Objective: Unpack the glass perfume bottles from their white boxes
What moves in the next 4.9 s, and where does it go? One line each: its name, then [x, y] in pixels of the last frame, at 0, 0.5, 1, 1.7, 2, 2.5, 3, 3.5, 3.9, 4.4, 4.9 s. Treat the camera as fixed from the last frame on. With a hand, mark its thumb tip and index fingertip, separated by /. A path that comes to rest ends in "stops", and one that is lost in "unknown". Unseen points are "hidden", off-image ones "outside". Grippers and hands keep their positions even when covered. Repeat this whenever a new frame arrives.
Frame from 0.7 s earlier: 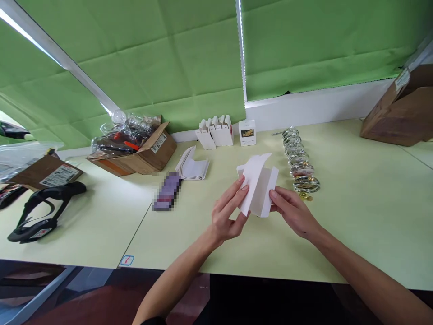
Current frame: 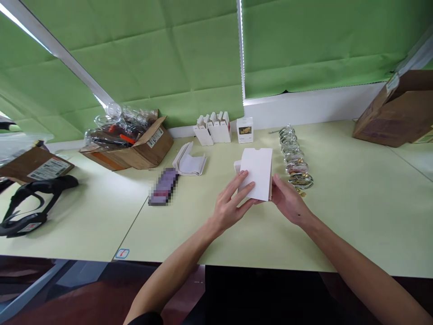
plain white folding carton: [257, 174] [261, 169] [266, 172] [285, 171] [286, 166] [276, 167] [276, 168] [300, 150] [297, 148] [278, 164] [272, 172]
small white box with printed picture: [237, 167] [237, 167] [237, 167] [237, 167] [237, 167] [237, 167] [237, 167] [237, 167] [258, 181] [259, 184] [257, 185]
left hand: [255, 199]/[256, 184] [251, 192]/[243, 168] [257, 192]/[253, 170] [264, 192]/[270, 178] [277, 198]/[278, 179] [259, 182]/[258, 165] [258, 184]/[258, 167] [243, 173]/[239, 156] [246, 187]/[255, 186] [248, 186]/[251, 181] [246, 187]/[249, 184]
right hand: [271, 175]/[253, 177] [269, 177]/[258, 174] [275, 178]/[267, 169] [278, 191]/[272, 170] [280, 180]/[276, 165] [274, 181]/[276, 167] [273, 181]/[276, 174] [294, 165]/[299, 157] [292, 162]/[293, 153] [279, 179]/[279, 163] [276, 183]/[273, 170]

